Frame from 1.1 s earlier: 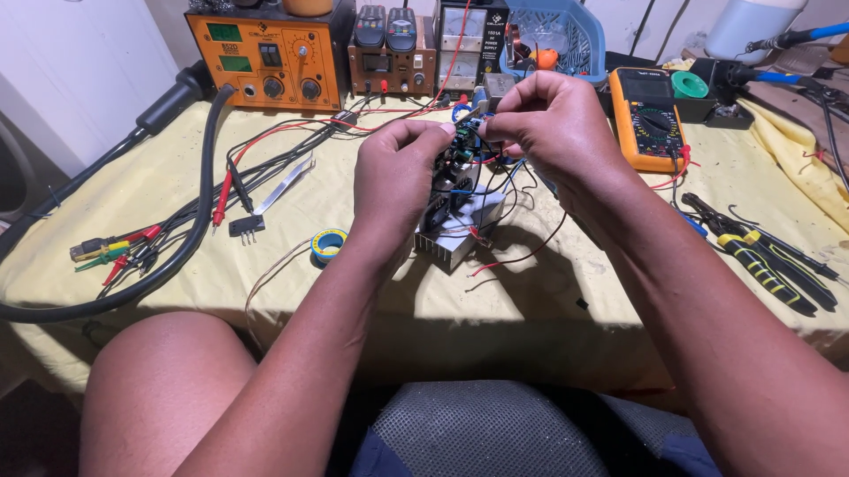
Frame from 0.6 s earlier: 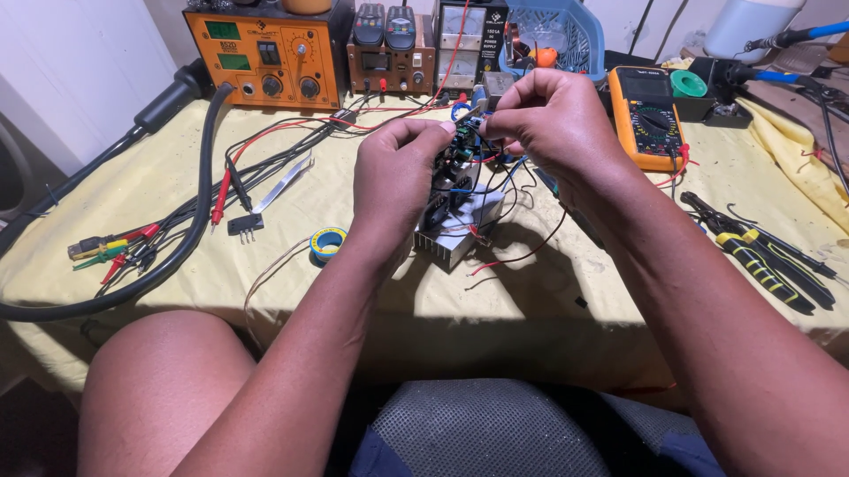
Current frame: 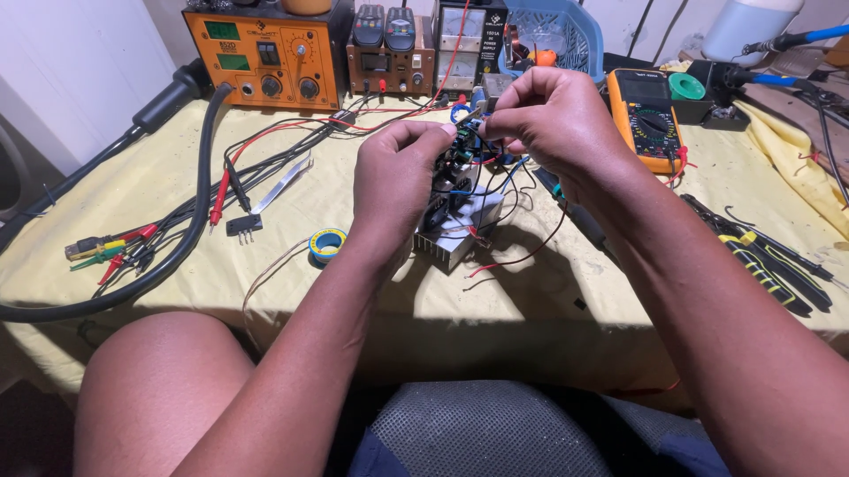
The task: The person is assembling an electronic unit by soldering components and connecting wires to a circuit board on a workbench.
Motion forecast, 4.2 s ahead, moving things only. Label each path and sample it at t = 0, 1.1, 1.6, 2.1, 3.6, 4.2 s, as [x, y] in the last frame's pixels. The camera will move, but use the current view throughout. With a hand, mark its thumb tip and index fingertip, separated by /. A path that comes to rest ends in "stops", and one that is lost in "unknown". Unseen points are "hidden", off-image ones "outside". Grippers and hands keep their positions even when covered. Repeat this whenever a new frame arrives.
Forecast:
green circuit board with heatsink and wires: [458, 183] [470, 189] [474, 192] [468, 185] [441, 177] [446, 191]
left hand: [450, 130]/[456, 139] [464, 138]/[468, 144] [471, 138]/[479, 141] [446, 189]/[465, 135] [406, 201]/[449, 187] [428, 230]/[455, 212]
right hand: [479, 129]/[498, 116] [483, 140]/[500, 124] [492, 145]/[516, 127] [490, 139]/[512, 121] [468, 211]/[488, 192] [474, 230]/[497, 208]

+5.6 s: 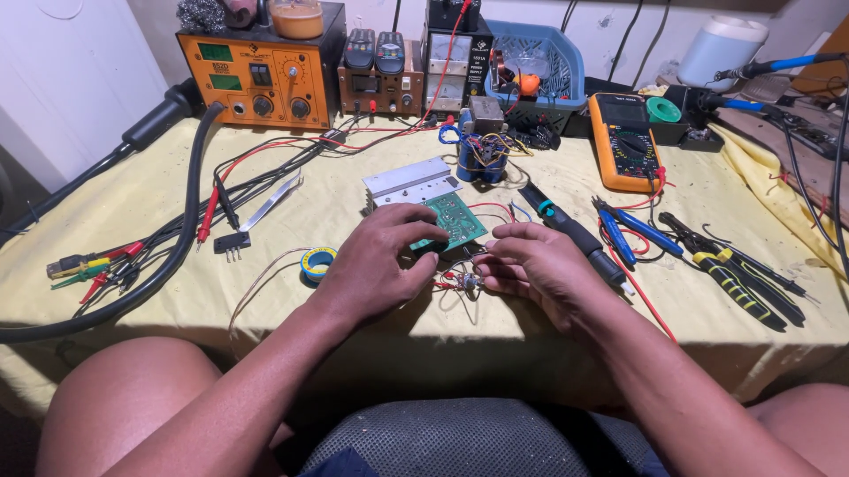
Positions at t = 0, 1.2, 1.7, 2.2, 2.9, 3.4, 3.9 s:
blue and yellow solder wire spool: [318, 265] [324, 269] [320, 264] hidden hidden [450, 350] [431, 327]
left hand: [432, 256]/[446, 237] [330, 286]/[336, 262] [336, 268]/[321, 228] [390, 258]/[390, 275] [485, 318]/[474, 338] [498, 337]/[478, 359] [474, 312]/[458, 332]
right hand: [484, 247]/[491, 236] [536, 274]/[531, 255] [539, 271]/[530, 257] [535, 252]/[519, 239] [519, 282]/[525, 312] [528, 307]/[532, 341] [596, 267]/[590, 303]

